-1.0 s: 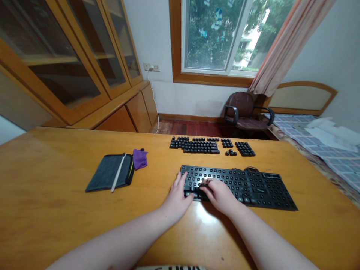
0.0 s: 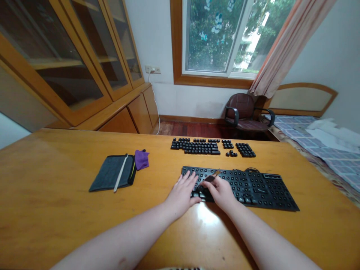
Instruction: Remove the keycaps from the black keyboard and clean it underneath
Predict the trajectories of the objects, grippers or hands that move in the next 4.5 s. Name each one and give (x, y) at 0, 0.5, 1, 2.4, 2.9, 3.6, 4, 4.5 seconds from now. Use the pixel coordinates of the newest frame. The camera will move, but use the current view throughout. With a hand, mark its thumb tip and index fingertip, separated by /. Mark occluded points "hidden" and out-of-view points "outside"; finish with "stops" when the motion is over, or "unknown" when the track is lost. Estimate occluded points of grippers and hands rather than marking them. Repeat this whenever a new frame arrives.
keycap puller: (210, 178) (214, 178) (212, 187) (215, 194) (214, 193) (214, 192) (213, 189) (213, 182)
small black keycap: (200, 188) (200, 187) (196, 187) (187, 170) (183, 153) (183, 152) (184, 152) hidden
left hand: (199, 200)/(200, 177) (199, 194)/(198, 175) (198, 191)/(199, 185) (188, 171)/(188, 166) (182, 155)/(183, 152) (182, 153)/(184, 150) (183, 153)/(184, 151) (186, 159)/(188, 154)
right hand: (204, 183)/(202, 184) (207, 180)/(205, 181) (204, 188)/(202, 188) (209, 192)/(203, 191) (209, 191)/(203, 190) (208, 191)/(203, 189) (206, 190)/(202, 188) (212, 184)/(205, 183)

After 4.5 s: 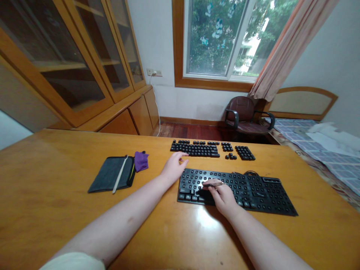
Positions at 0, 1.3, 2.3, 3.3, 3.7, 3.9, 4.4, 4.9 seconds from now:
keycap puller: (211, 185) (208, 181) (203, 187) (209, 182) (209, 184) (208, 186) (208, 191) (204, 199)
left hand: (186, 161)/(187, 157) (193, 204)/(191, 179) (195, 202)/(191, 179) (198, 201)/(198, 181) (195, 195)/(197, 187) (194, 195)/(197, 189) (193, 191)/(197, 186) (192, 188)/(191, 186)
right hand: (211, 187)/(204, 186) (206, 183)/(206, 187) (200, 190)/(200, 191) (205, 184)/(202, 185) (204, 186)/(200, 187) (203, 188)/(198, 189) (202, 191)/(198, 191) (200, 200)/(194, 198)

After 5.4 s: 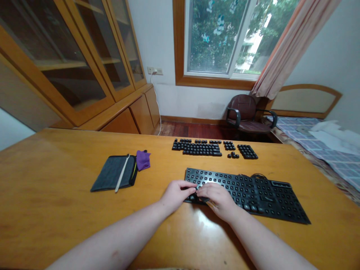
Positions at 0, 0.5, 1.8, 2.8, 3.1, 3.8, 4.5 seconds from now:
keycap puller: (205, 200) (208, 202) (211, 195) (211, 193) (211, 191) (210, 182) (204, 185)
small black keycap: (196, 190) (196, 190) (181, 153) stops
left hand: (195, 190)/(197, 186) (195, 190)/(197, 187) (179, 154)/(181, 154) (183, 153)/(184, 152) (183, 152)/(184, 151) (196, 205)/(192, 180) (196, 207)/(195, 182)
right hand: (203, 200)/(196, 198) (204, 201)/(197, 199) (207, 195)/(201, 193) (206, 193)/(201, 192) (206, 192)/(201, 191) (207, 184)/(206, 188) (201, 189)/(201, 193)

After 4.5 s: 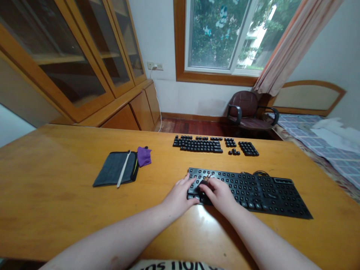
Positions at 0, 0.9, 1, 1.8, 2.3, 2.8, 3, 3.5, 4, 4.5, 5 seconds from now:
keycap puller: (205, 181) (206, 182) (207, 182) (205, 187) (205, 189) (208, 190) (209, 188) (214, 184) (221, 181) stops
wide black keycap: (192, 191) (192, 191) (192, 191) (192, 191) (192, 191) (194, 194) (195, 194) (193, 188) (188, 177) (174, 148) (176, 148)
left hand: (197, 202)/(195, 179) (199, 201)/(200, 187) (199, 200)/(200, 186) (198, 201)/(200, 191) (199, 201)/(202, 193) (199, 199)/(203, 193) (199, 198)/(202, 190) (195, 193)/(197, 185) (188, 181)/(190, 176) (174, 149)/(175, 147) (176, 149)/(177, 148)
right hand: (201, 185)/(202, 189) (203, 185)/(202, 187) (203, 183)/(204, 187) (202, 191)/(199, 190) (203, 192)/(199, 191) (205, 192)/(200, 191) (205, 190)/(201, 190) (209, 185)/(207, 187) (217, 181)/(215, 179) stops

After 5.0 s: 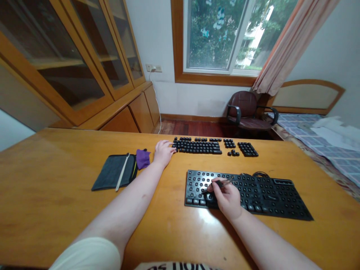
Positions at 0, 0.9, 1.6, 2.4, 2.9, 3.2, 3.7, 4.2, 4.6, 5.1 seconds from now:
keycap puller: (219, 183) (219, 184) (218, 184) (218, 184) (209, 188) (204, 190) (195, 191) (189, 190) (192, 193) (191, 193)
left hand: (175, 151)/(176, 150) (177, 151)/(177, 149) (174, 151)/(174, 149) (175, 150)/(175, 149) (193, 205)/(196, 189) (194, 211)/(195, 192) (194, 208)/(194, 199) (194, 210)/(190, 199) (194, 212)/(191, 201) (193, 207)/(191, 202)
right hand: (214, 185)/(212, 182) (213, 185)/(211, 183) (213, 185)/(211, 182) (213, 185)/(211, 182) (205, 191)/(202, 185) (198, 194)/(196, 192) (192, 197)/(191, 195) (185, 198)/(185, 199) (189, 201)/(188, 203) (190, 197)/(188, 200)

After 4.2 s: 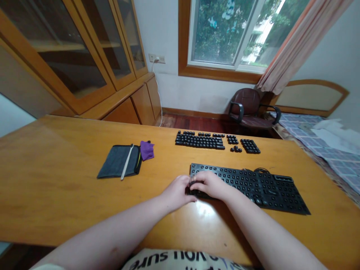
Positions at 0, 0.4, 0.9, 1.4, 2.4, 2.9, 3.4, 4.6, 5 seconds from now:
keycap puller: (193, 181) (196, 185) (195, 185) (195, 185) (201, 175) (202, 174) (202, 176) (206, 167) (210, 165)
black modifier keycap: (188, 191) (188, 191) (188, 191) (188, 191) (192, 184) (193, 184) (191, 185) (193, 182) (174, 162)
left hand: (196, 201)/(193, 191) (197, 203)/(194, 192) (196, 198)/(194, 193) (195, 197)/(195, 193) (193, 189)/(197, 183) (195, 190)/(199, 184) (194, 189)/(198, 184) (194, 186)/(196, 178) (175, 165)/(172, 163)
right hand: (189, 189)/(189, 190) (194, 191)/(192, 194) (193, 188)/(192, 192) (194, 187)/(192, 191) (198, 178)/(195, 180) (199, 178)/(196, 181) (199, 178)/(196, 181) (202, 169)/(202, 174) (206, 167)/(205, 173)

